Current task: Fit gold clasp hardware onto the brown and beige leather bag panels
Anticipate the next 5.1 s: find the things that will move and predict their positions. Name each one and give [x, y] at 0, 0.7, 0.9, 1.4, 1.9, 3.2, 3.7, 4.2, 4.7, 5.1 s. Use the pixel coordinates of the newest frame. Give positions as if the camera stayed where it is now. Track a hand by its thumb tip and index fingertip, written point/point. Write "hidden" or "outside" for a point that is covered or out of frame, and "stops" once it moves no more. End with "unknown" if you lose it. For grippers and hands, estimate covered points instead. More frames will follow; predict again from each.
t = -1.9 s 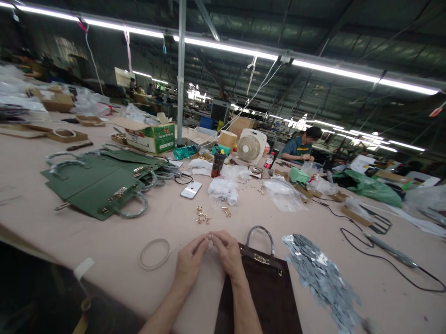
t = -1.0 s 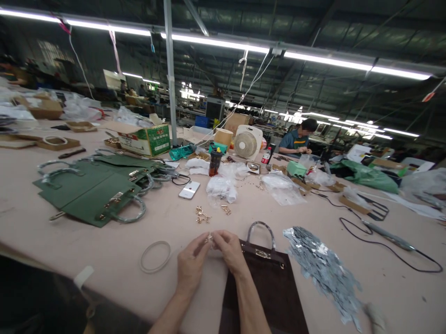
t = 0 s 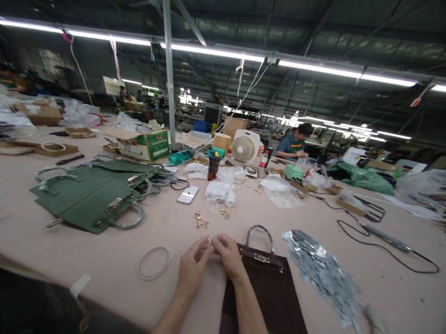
brown and beige leather bag panel: [266, 293] [266, 293] [266, 293] [266, 293] [266, 293] [266, 293] [266, 293] [266, 293] [266, 293] [261, 323]
small gold clasp: [209, 242] [213, 242] [212, 242] [207, 240] [208, 242] [211, 245] [215, 243] [220, 246] [260, 269] [286, 280]
left hand: [212, 248]/[208, 237] [210, 247]/[212, 237] [212, 247]/[213, 238] [207, 244]/[204, 239] [208, 247]/[209, 240] [209, 248]/[213, 241] [211, 246]/[212, 235] [218, 249]/[221, 233] [228, 255]/[221, 233] [249, 264]/[244, 245]
right hand: [212, 239]/[212, 245] [216, 244]/[212, 246] [217, 244]/[213, 246] [215, 240]/[214, 239] [211, 243]/[210, 243] [215, 238]/[214, 248] [222, 235]/[211, 242] [222, 255]/[218, 244] [263, 270]/[260, 264] [294, 279]/[291, 278]

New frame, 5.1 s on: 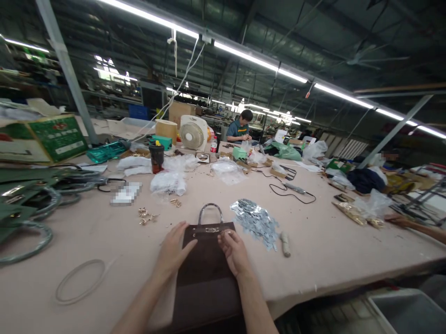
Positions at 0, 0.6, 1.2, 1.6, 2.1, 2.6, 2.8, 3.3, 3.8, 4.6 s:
brown and beige leather bag panel: [207, 278] [209, 274] [207, 264] [207, 264] [205, 264] [205, 265] [205, 265] [206, 263] [205, 264] [207, 269]
small gold clasp: [221, 238] [215, 237] [221, 221] [220, 224] [217, 226] [214, 226] [213, 227] hidden hidden [207, 232]
left hand: [192, 238]/[188, 224] [189, 218]/[191, 221] [196, 222]/[200, 224] [193, 223]/[203, 226] stops
right hand: [226, 234]/[226, 234] [217, 238]/[214, 239] [221, 221]/[220, 220] [220, 224]/[218, 223] [217, 226]/[215, 223] [215, 227]/[212, 226] [215, 227]/[211, 226] [214, 228]/[209, 226] [213, 229]/[208, 227] [213, 235]/[206, 230]

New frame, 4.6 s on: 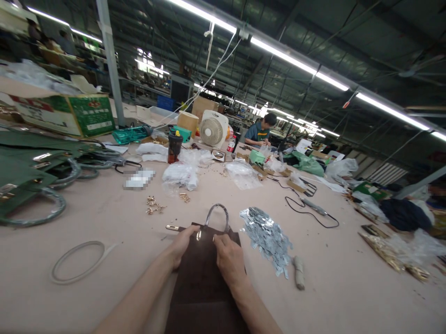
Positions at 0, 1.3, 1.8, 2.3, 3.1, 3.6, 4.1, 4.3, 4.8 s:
brown and beige leather bag panel: [208, 283] outside hidden hidden outside outside outside outside outside
small gold clasp: [215, 239] [224, 256] outside hidden hidden hidden hidden hidden hidden
left hand: [201, 229]/[208, 232] [193, 260]/[203, 254] outside/[293, 333] unknown
right hand: [220, 244]/[214, 237] [195, 324]/[220, 278] unknown

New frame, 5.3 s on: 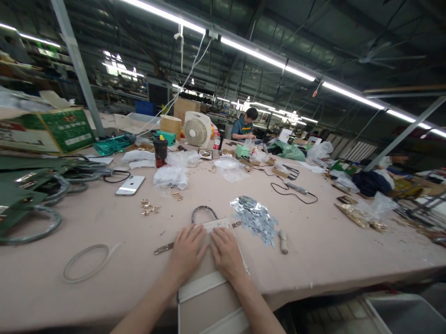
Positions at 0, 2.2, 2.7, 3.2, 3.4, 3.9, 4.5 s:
brown and beige leather bag panel: [208, 280] [245, 247] stops
left hand: [206, 244]/[208, 230] [224, 247]/[222, 233] [223, 245]/[221, 231] stops

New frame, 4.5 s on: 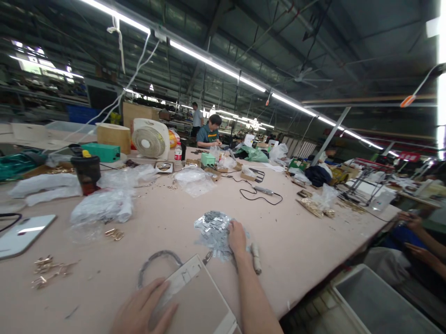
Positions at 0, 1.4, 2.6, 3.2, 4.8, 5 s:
left hand: [171, 306]/[168, 284] [193, 283]/[189, 279] [192, 278]/[190, 278] [195, 281]/[190, 276] [201, 278]/[195, 273] [201, 279]/[194, 274]
right hand: [231, 225]/[228, 224] [200, 270]/[198, 271] [199, 269]/[193, 273] [202, 267]/[199, 271] [237, 247]/[231, 244] unknown

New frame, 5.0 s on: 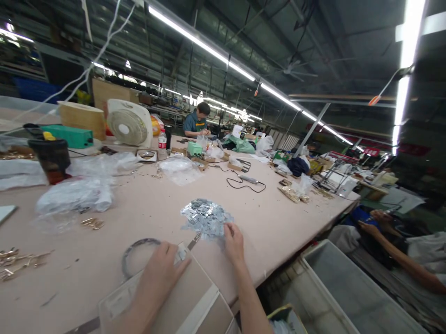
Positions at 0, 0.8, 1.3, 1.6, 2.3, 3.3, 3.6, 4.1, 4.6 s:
brown and beige leather bag panel: [185, 306] [185, 306] outside [178, 333] [186, 326] stops
small silver backing plate: hidden hidden hidden [223, 231] [132, 299] [90, 321] [86, 325] stops
left hand: [186, 257]/[180, 253] [184, 260]/[180, 254] [131, 308]/[129, 286] [109, 328]/[108, 308] [103, 323]/[108, 323] outside/[101, 314] outside/[98, 318] outside/[98, 317] outside/[100, 314]

